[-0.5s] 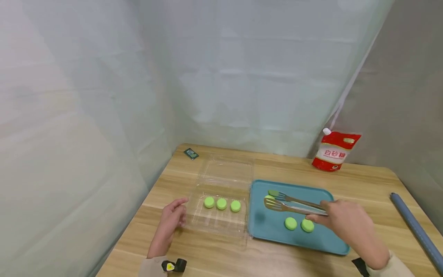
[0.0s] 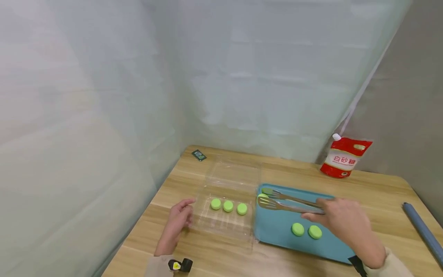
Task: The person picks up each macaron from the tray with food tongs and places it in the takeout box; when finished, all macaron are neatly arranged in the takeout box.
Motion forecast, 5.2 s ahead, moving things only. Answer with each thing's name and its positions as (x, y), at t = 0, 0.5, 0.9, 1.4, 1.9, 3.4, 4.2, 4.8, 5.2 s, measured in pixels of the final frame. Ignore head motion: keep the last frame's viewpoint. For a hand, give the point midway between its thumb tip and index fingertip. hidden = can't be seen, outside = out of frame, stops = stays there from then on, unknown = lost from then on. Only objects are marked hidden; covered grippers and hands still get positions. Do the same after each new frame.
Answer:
metal food tongs: (298, 205) (277, 204) (267, 205) (253, 204) (244, 207) (237, 213) (240, 211) (250, 209) (265, 207)
green macaron: (263, 200) (244, 202) (234, 203) (225, 204) (216, 206) (212, 218) stops
right hand: (308, 220) (287, 218) (275, 217) (260, 215) (251, 216) (244, 220) (247, 221) (257, 220) (271, 220)

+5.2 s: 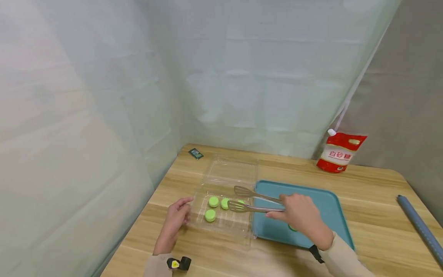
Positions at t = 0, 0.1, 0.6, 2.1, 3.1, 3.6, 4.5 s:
metal food tongs: (263, 204) (266, 203) (282, 204) (323, 227) (325, 229) (322, 228) (312, 220)
green macaron: (293, 227) (293, 227) (293, 227) (293, 227) (296, 224) (292, 223) (281, 216)
right hand: (269, 216) (272, 216) (287, 217) (328, 242) (331, 244) (329, 241) (321, 234)

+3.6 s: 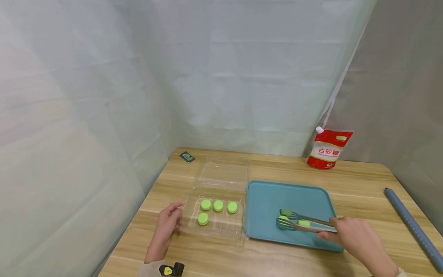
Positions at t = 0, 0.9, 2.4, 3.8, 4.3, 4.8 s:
metal food tongs: (314, 225) (303, 218) (259, 207) (244, 213) stops
green macaron: (283, 222) (272, 215) (229, 210) (217, 218) stops
right hand: (321, 238) (313, 231) (267, 218) (251, 222) stops

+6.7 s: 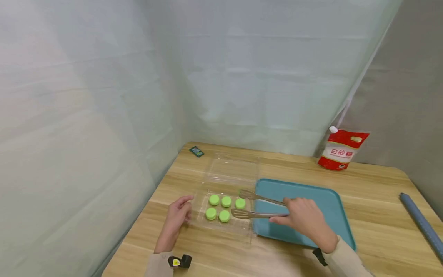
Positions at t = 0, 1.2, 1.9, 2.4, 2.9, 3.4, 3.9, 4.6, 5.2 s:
metal food tongs: (268, 209) (293, 210) (314, 221) (329, 227) (341, 235) (343, 237) (341, 236) (330, 229) (319, 219)
green macaron: (313, 224) (313, 224) (313, 224) (313, 224) (313, 224) (312, 225) (310, 225) (298, 218) (287, 210)
right hand: (272, 219) (297, 222) (319, 234) (337, 245) (349, 251) (352, 255) (350, 255) (340, 245) (328, 233)

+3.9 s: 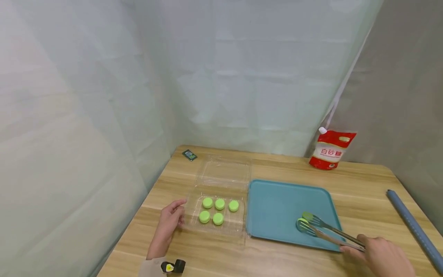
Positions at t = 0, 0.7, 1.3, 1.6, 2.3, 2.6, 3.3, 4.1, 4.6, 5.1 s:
metal food tongs: (332, 234) (322, 227) (311, 217) (308, 213) (298, 205) (293, 204) (273, 202) (262, 208) (255, 209) (253, 211)
green macaron: (302, 224) (291, 217) (280, 210) (275, 206) (265, 200) (261, 199) (241, 201) (235, 211) (231, 216) (231, 219)
right hand: (342, 252) (332, 242) (320, 231) (315, 227) (305, 219) (302, 218) (280, 212) (270, 215) (262, 215) (258, 218)

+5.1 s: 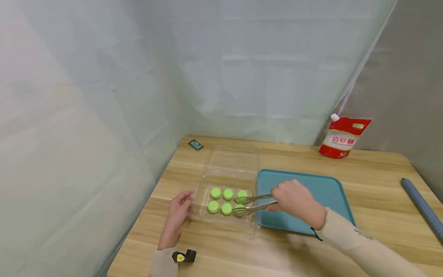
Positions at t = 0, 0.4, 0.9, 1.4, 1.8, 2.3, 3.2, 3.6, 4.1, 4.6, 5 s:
metal food tongs: (262, 202) (263, 202) (265, 199) (274, 189) (292, 179) (307, 176) (351, 189) (372, 193) (386, 200) (392, 208) (385, 210)
right hand: (268, 209) (268, 210) (271, 207) (280, 201) (295, 194) (310, 193) (353, 206) (374, 211) (387, 220) (388, 228) (385, 232)

